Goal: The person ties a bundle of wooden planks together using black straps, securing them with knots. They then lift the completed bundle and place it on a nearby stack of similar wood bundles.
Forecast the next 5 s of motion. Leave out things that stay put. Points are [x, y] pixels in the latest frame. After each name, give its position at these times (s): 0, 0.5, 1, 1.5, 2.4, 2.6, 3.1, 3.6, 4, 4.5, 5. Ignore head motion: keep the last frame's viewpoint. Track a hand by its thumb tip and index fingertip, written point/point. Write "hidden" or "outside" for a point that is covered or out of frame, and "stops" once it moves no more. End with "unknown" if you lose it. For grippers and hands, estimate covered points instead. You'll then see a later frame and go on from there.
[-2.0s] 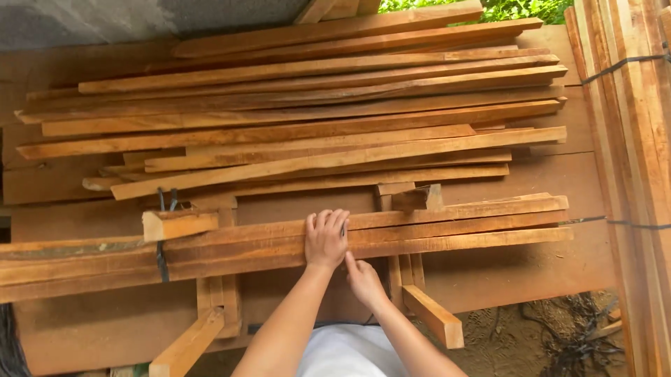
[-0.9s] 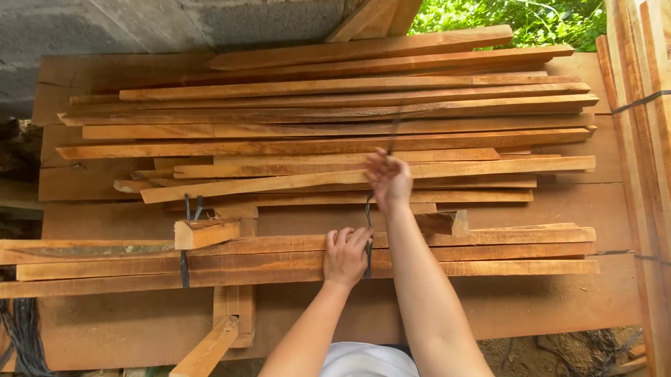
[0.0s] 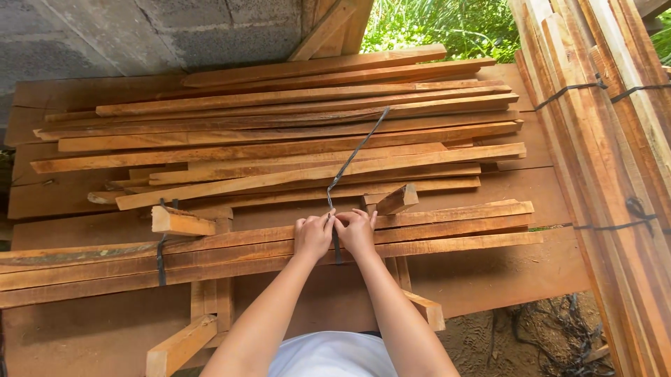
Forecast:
left hand: [332, 219]/[334, 211] [323, 197]/[325, 196] [312, 190]/[315, 193] [311, 187]/[315, 188] [340, 204]/[343, 203] [345, 213]/[349, 212] [341, 212]/[340, 222] [336, 223]/[338, 222] [336, 219]/[337, 224] [332, 209]/[334, 224] [332, 203]/[335, 216]
right hand: [335, 220]/[336, 219] [345, 232]/[339, 226] [341, 226]/[336, 221] [338, 226]/[337, 222] [340, 223]/[338, 219] [336, 220]/[334, 221] [341, 218]/[335, 229] [342, 225]/[347, 223] [348, 238]/[341, 232] [338, 230]/[336, 219] [342, 241]/[336, 243]

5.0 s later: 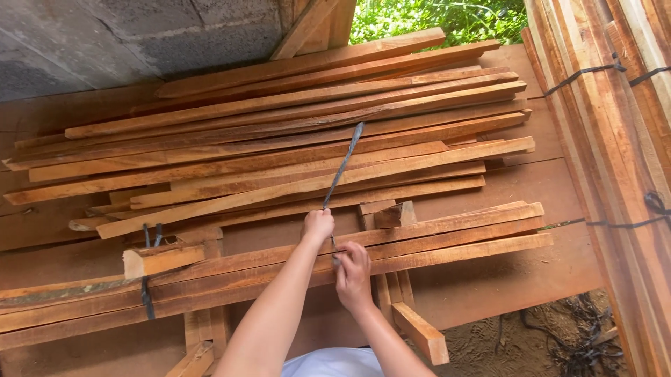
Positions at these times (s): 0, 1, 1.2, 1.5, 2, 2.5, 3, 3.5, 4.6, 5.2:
left hand: [328, 212]/[332, 225] [331, 230]/[328, 240] [332, 224]/[336, 239] [331, 217]/[339, 235] [330, 220]/[337, 226] [329, 220]/[335, 229] [338, 242]/[336, 242] [339, 247]/[335, 239] [339, 226]/[343, 234] [339, 220]/[344, 228]

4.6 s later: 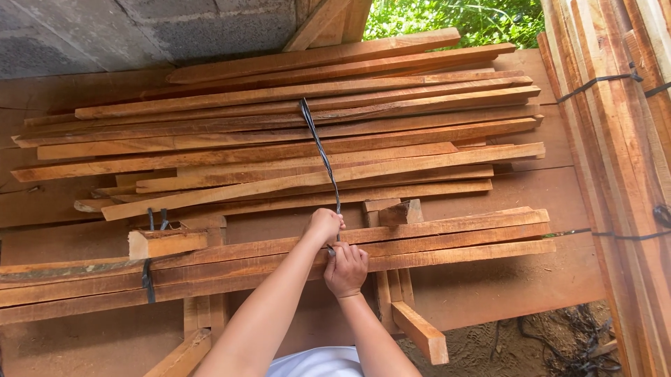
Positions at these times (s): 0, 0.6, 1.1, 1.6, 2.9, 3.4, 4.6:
right hand: [331, 249]/[331, 253] [329, 250]/[330, 251] [343, 234]/[335, 248] [336, 251]/[334, 257] [335, 252]/[334, 248] [348, 231]/[340, 225] [335, 231]/[336, 227]

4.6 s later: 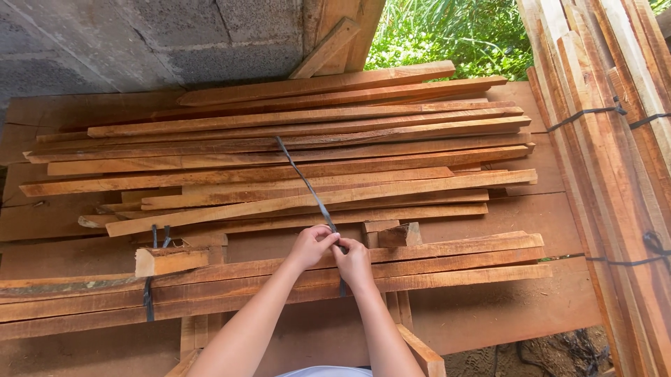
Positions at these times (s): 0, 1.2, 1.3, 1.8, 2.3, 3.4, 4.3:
right hand: [333, 246]/[334, 243] [341, 250]/[342, 237] [343, 249]/[339, 236] [343, 250]/[352, 238] [339, 243]/[335, 236] [331, 258]/[341, 267] [334, 263]/[338, 273]

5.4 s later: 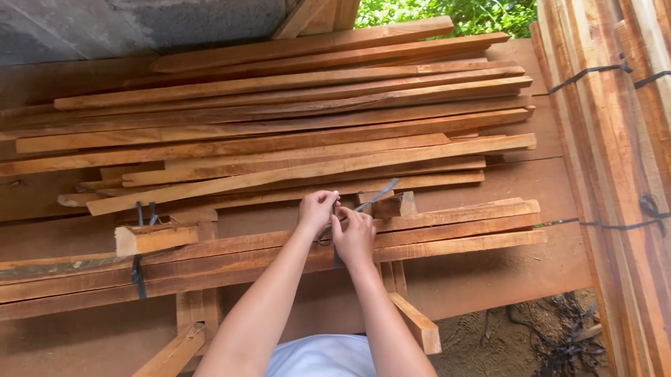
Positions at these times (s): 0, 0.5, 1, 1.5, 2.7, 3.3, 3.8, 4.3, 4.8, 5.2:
bundle of wooden planks: [264, 258] [264, 258] [264, 258] [264, 258] [253, 264] [252, 278] [249, 301] [257, 304] [252, 299] [250, 302]
black tying strap: [335, 216] [334, 212] [326, 215] [328, 223] [357, 368] stops
left hand: [337, 195]/[340, 199] [336, 224]/[332, 226] [335, 229]/[332, 229] [335, 222]/[337, 227] [279, 268]/[267, 238] [281, 283]/[265, 241] [257, 304]/[263, 268] [264, 308]/[268, 270] [271, 305]/[272, 266] [244, 317]/[237, 276]
right hand: [331, 219]/[339, 212] [338, 205]/[334, 208] [328, 202]/[324, 209] [331, 198]/[326, 205] [280, 268]/[300, 236] [285, 287]/[305, 241] [303, 305]/[298, 266] [308, 309]/[301, 270] stops

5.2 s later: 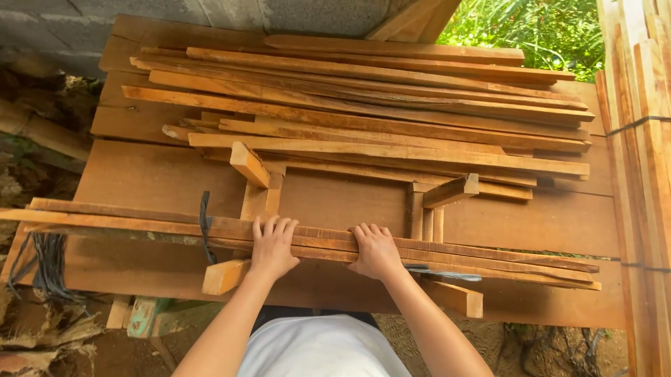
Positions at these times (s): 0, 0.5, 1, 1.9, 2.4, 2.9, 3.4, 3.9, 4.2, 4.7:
bundle of wooden planks: [306, 243] [315, 247] [317, 248] [311, 251] [310, 249] [308, 252] [321, 232] [318, 222] [318, 242] [315, 248]
left hand: [292, 261]/[294, 223] [305, 265]/[309, 228] [308, 266]/[309, 229] [328, 280]/[319, 270] [314, 224]/[327, 245] [318, 226]/[324, 249] [307, 234]/[331, 239] [306, 216]/[307, 226] [304, 246]/[312, 245] [302, 244]/[313, 246]
right hand: [353, 267]/[352, 232] [364, 272]/[364, 235] [342, 248]/[363, 243] [334, 245]/[360, 252] [327, 239]/[352, 245] [323, 243]/[341, 248] [340, 256]/[351, 211] [338, 251]/[345, 205] [336, 263]/[342, 217] [355, 219]/[375, 237]

